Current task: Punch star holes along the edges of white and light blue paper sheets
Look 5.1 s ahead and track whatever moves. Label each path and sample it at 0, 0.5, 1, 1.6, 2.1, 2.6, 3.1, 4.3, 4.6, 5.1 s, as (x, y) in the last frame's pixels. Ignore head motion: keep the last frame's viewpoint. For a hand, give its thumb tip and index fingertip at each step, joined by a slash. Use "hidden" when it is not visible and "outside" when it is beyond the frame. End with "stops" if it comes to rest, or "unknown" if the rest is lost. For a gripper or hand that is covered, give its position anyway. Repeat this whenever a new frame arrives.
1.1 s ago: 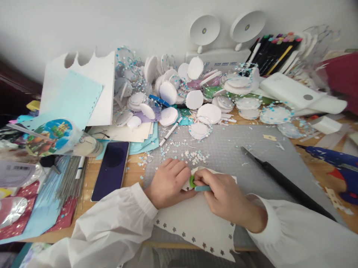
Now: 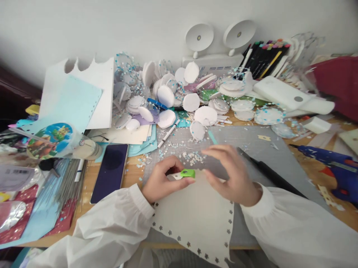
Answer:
green star hole punch: (188, 173) (201, 163) (235, 138) (220, 134) (213, 108) (207, 127) (202, 126) (240, 169) (219, 159) (200, 174)
white paper sheet with star holes: (195, 216) (196, 215) (197, 222) (197, 228) (196, 226) (198, 226) (196, 227) (204, 223) (213, 225) (213, 222)
white foam disc with bead trim: (197, 130) (197, 130) (197, 130) (197, 130) (200, 119) (198, 133) (189, 128) stops
left hand: (194, 181)/(182, 177) (188, 170)/(188, 174) (187, 172)/(189, 177) (188, 176)/(186, 184) (188, 175)/(184, 185) (187, 175)/(184, 185) (188, 175)/(186, 184) (192, 175)/(187, 176) (195, 181)/(191, 177) (193, 180)/(185, 184)
right hand: (205, 168)/(202, 151) (200, 172)/(198, 161) (233, 139)/(229, 140) (220, 132)/(216, 136) (209, 112)/(208, 110) (204, 131)/(204, 125) (200, 128)/(198, 121) (240, 168)/(224, 172) (217, 164)/(215, 166) (201, 183)/(196, 172)

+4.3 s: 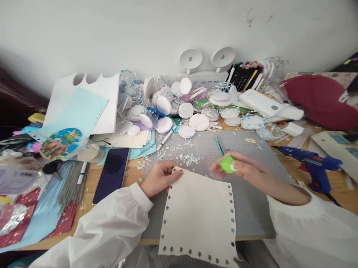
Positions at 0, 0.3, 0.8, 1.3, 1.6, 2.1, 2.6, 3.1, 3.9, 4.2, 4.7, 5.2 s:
green star hole punch: (227, 165) (209, 157) (195, 171) (194, 175) (195, 175) (193, 174) (192, 176) (192, 183) (192, 177) (192, 177) (193, 178) (190, 183)
white paper sheet with star holes: (199, 214) (207, 215) (207, 212) (202, 211) (201, 212) (201, 211) (199, 212) (199, 215) (200, 214) (198, 213) (201, 207) (199, 206)
left hand: (187, 172)/(184, 174) (190, 176)/(187, 175) (189, 176)/(182, 182) (188, 174)/(184, 178) (188, 174)/(185, 177) (185, 174)/(186, 177) (195, 190)/(186, 174) (198, 195)/(183, 181) (187, 175)/(180, 181) (187, 179)/(180, 183) (186, 180)/(184, 181) (190, 189)/(190, 178)
right hand: (227, 163)/(215, 168) (208, 160)/(207, 163) (195, 178)/(191, 169) (192, 187)/(188, 172) (191, 187)/(189, 173) (190, 184)/(188, 173) (190, 184)/(188, 177) (193, 184)/(192, 183) (188, 188)/(187, 176) (190, 185)/(187, 174) (191, 182)/(193, 177) (201, 178)/(199, 169)

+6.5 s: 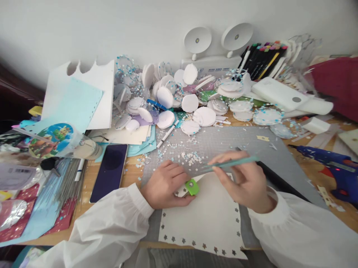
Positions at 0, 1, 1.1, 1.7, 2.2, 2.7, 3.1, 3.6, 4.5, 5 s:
teal tweezers: (230, 163) (217, 181) (214, 178) (216, 180) (211, 172) (217, 165) (201, 177) (198, 182) (213, 161) (221, 156)
right hand: (214, 170)/(217, 164) (205, 187)/(203, 183) (205, 185)/(204, 182) (205, 188)/(203, 182) (204, 177)/(205, 177) (211, 167)/(213, 165) (201, 179)/(201, 179) (194, 184)/(198, 187) (201, 163)/(202, 164) (210, 155)/(208, 160)

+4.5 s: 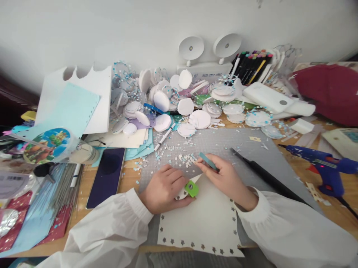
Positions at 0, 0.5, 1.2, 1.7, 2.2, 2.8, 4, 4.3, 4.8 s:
green star hole punch: (192, 188) (191, 189) (191, 185) (194, 181) (194, 184) (194, 185) (191, 183) (194, 181) (194, 183)
white paper sheet with star holes: (199, 214) (198, 214) (200, 216) (199, 219) (198, 221) (197, 221) (193, 221) (191, 218) (190, 218)
teal tweezers: (209, 162) (216, 157) (218, 140) stops
left hand: (195, 196)/(191, 183) (195, 196)/(190, 183) (194, 195)/(190, 183) (183, 179)/(184, 184) (186, 182)/(185, 185) (188, 183)/(183, 187) (195, 195)/(186, 179) (184, 177)/(175, 182) (184, 177)/(174, 183)
right hand: (198, 164)/(198, 165) (206, 156)/(204, 161) (191, 198)/(186, 182) (192, 193)/(188, 176) (192, 195)/(190, 183) (191, 192)/(193, 187) (189, 190)/(191, 185) (190, 190)/(189, 180) (190, 191)/(192, 183)

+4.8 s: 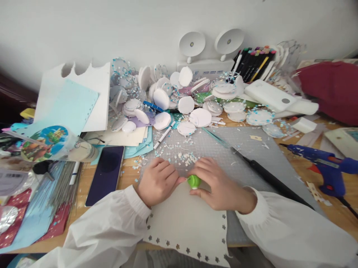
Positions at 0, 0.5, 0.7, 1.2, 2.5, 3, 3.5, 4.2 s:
white paper sheet with star holes: (189, 217) (188, 218) (187, 219) (188, 217) (194, 209) (192, 206) (196, 210) (196, 209)
teal tweezers: (218, 139) (218, 139) (218, 139) (218, 139) (218, 139) (218, 139) (218, 139) (220, 130)
left hand: (184, 176)/(173, 181) (200, 199)/(192, 173) (196, 192)/(188, 176) (196, 193)/(188, 173) (177, 175)/(184, 175) (187, 183)/(192, 175) (193, 190)/(193, 176) (194, 190)/(195, 177)
right hand: (189, 190)/(191, 182) (190, 187)/(193, 185) (190, 187)/(194, 188) (189, 186)/(193, 184) (192, 182)/(194, 176) (196, 183)/(195, 183) (206, 170)/(206, 162) (219, 136)/(217, 135)

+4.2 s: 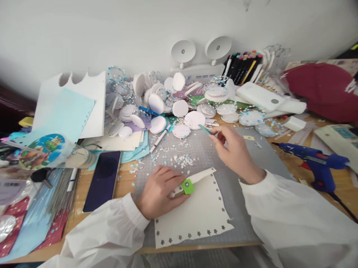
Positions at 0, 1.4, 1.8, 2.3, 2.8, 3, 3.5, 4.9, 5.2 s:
teal tweezers: (210, 133) (199, 164) (201, 169) (199, 166) (199, 166) (197, 165) (201, 161) (197, 173) (205, 162)
right hand: (211, 138)/(210, 137) (199, 172)/(201, 172) (199, 178)/(199, 175) (198, 174)/(201, 174) (197, 174)/(199, 173) (196, 172)/(200, 173) (202, 164)/(204, 165) (196, 175)/(194, 177) (199, 162)/(196, 159)

